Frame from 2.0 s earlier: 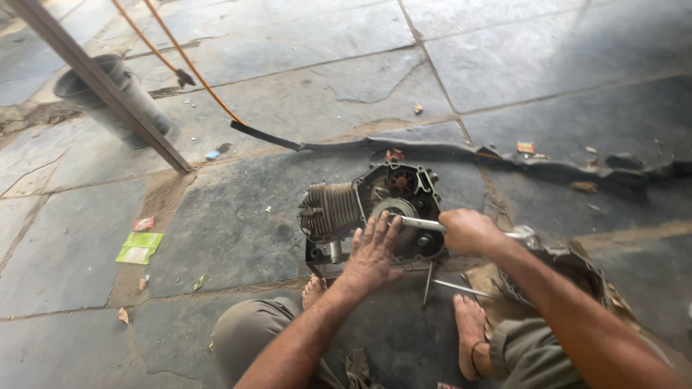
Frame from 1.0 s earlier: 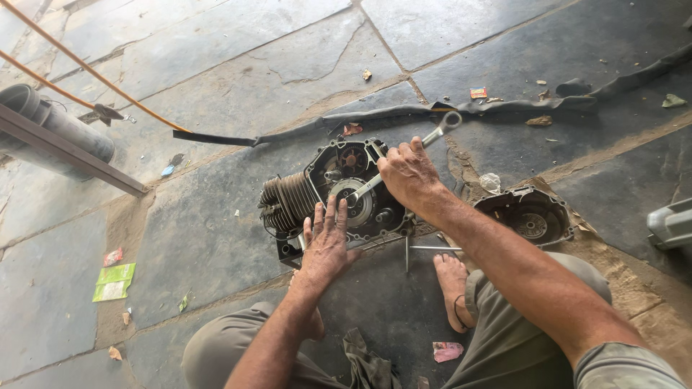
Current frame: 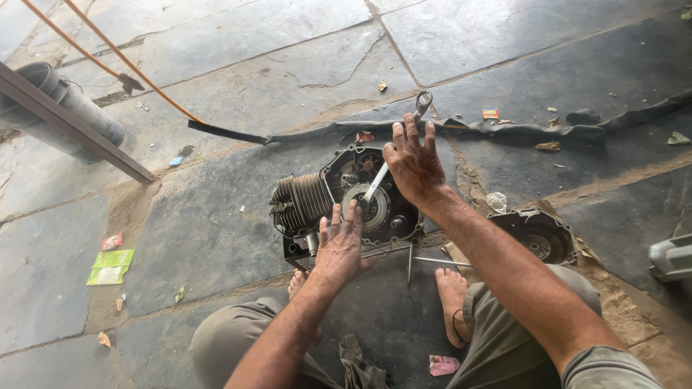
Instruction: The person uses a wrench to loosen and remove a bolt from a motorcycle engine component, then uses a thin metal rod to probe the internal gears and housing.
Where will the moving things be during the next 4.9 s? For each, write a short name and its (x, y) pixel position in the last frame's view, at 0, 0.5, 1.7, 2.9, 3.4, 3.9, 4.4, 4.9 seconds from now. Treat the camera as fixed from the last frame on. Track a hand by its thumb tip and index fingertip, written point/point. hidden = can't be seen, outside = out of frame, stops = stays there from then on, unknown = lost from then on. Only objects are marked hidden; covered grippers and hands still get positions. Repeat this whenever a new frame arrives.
silver double-ended ring wrench: (396, 150) (425, 178) (421, 190) (424, 215) (409, 170) (425, 214) (418, 184) (413, 178)
right hand: (395, 157)/(392, 148) (412, 193)/(412, 192) (400, 197)/(400, 202) (409, 222)/(405, 216) (392, 184)/(390, 183) (406, 218)/(406, 214) (397, 199)/(397, 197) (398, 192)/(396, 188)

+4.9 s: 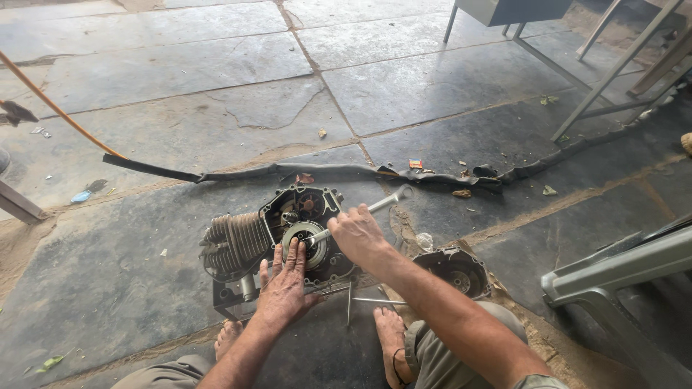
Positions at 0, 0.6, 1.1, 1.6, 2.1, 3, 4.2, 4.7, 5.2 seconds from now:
silver double-ended ring wrench: (356, 217) (367, 227) (338, 198) (366, 226) (374, 234) (354, 209) (366, 258) (371, 248) (363, 247)
right hand: (341, 230)/(340, 226) (343, 240)/(342, 239) (331, 218)/(327, 209) (348, 238)/(349, 236) (353, 244)/(354, 243) (350, 221)/(347, 216) (359, 264)/(356, 261) (359, 252)/(353, 247) (361, 250)/(356, 246)

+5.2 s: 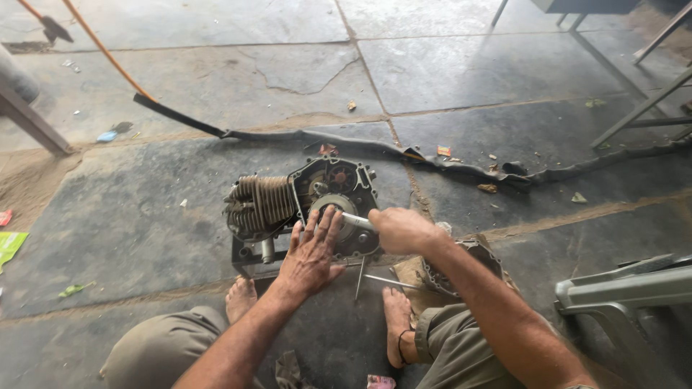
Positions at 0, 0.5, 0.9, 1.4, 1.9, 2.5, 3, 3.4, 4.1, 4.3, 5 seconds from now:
silver double-ended ring wrench: (391, 228) (397, 200) (387, 183) (389, 188) (388, 219) (384, 237) (382, 234) (381, 233) (355, 209) (353, 221) (355, 230)
left hand: (344, 272)/(337, 214) (328, 259)/(323, 205) (330, 273)/(326, 217) (328, 273)/(325, 218) (328, 277)/(325, 217) (333, 273)/(324, 211) (316, 258)/(332, 209) (312, 250)/(331, 210) (305, 247)/(290, 220) (315, 249)/(295, 240) (314, 255)/(299, 244)
right hand: (389, 231)/(383, 226) (384, 205)/(382, 208) (372, 198)/(370, 199) (378, 197)/(371, 201) (380, 226)/(377, 225) (383, 242)/(376, 234) (380, 239)/(376, 232) (388, 237)/(381, 234) (397, 199)/(393, 204) (394, 214)/(388, 214) (404, 227)/(400, 226)

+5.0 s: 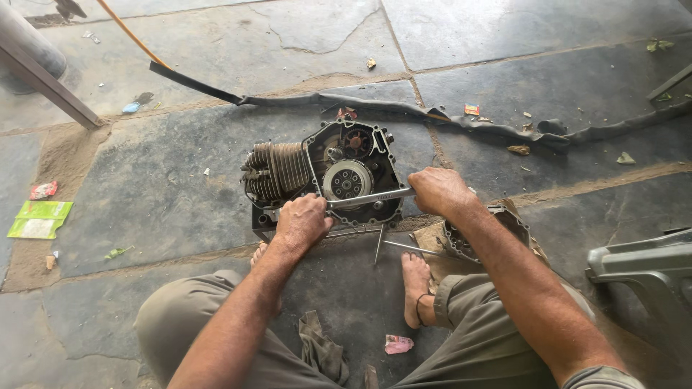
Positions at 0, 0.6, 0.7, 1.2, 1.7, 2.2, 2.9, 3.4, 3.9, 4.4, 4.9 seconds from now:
silver double-ended ring wrench: (373, 198) (368, 184) (366, 185) (357, 184) (353, 180) (355, 179) (358, 188) stops
left hand: (333, 223)/(317, 212) (332, 224)/(311, 211) (326, 214)/(310, 212) (318, 206)/(302, 216) (312, 195)/(299, 201) (321, 213)/(295, 186) (327, 229)/(302, 206) (329, 222)/(300, 191) stops
right hand: (425, 194)/(421, 193) (411, 172)/(417, 165) (409, 175)/(415, 168) (411, 169)/(401, 168) (406, 174)/(396, 170) (406, 171)/(389, 165) (396, 187)/(403, 178) (404, 179)/(406, 181) (398, 189)/(405, 188) (402, 197)/(403, 189) (408, 188)/(397, 168)

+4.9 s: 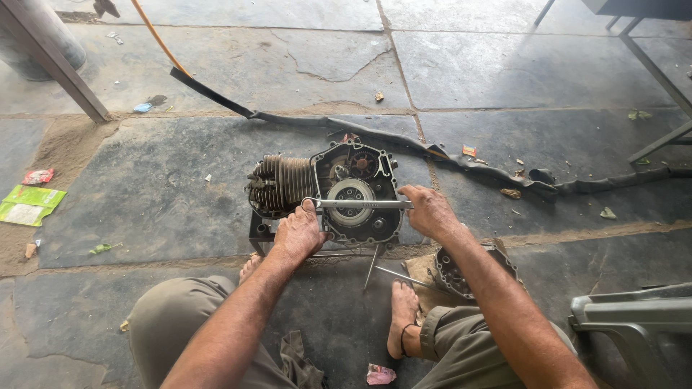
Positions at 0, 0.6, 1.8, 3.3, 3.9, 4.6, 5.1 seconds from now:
silver double-ended ring wrench: (361, 204) (373, 194) (353, 204) (366, 203) stops
left hand: (331, 236)/(306, 206) (343, 233)/(316, 180) (326, 244)/(293, 191) (328, 243)/(310, 212) (318, 229)/(304, 209) (332, 199)/(316, 216) (329, 204)/(313, 207)
right hand: (411, 212)/(401, 192) (422, 190)/(423, 190) (407, 201)/(400, 203) (416, 199)/(403, 174) (403, 202)/(396, 188) (410, 214)/(414, 204) (401, 203)/(414, 198)

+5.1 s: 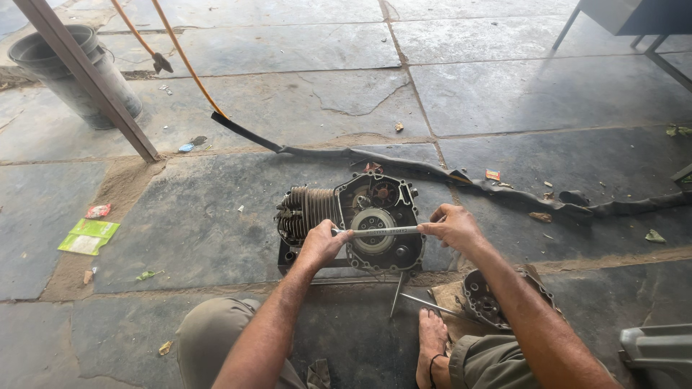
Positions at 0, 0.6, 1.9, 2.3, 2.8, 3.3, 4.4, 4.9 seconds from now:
silver double-ended ring wrench: (385, 231) (371, 227) (378, 230) (380, 232) (386, 231) (401, 218) (380, 231) (373, 219)
left hand: (350, 232)/(336, 235) (341, 227)/(328, 222) (359, 233)/(333, 236) (362, 243)/(335, 263) (362, 247)/(342, 273) (369, 246)/(360, 261) (385, 238)/(387, 241) (334, 208)/(349, 210)
right hand: (418, 229)/(432, 224) (403, 226)/(417, 225) (402, 226)/(417, 225) (401, 221)/(421, 199) (413, 214)/(422, 189) (444, 196)/(447, 167) (397, 247)/(391, 240) (424, 239)/(423, 235)

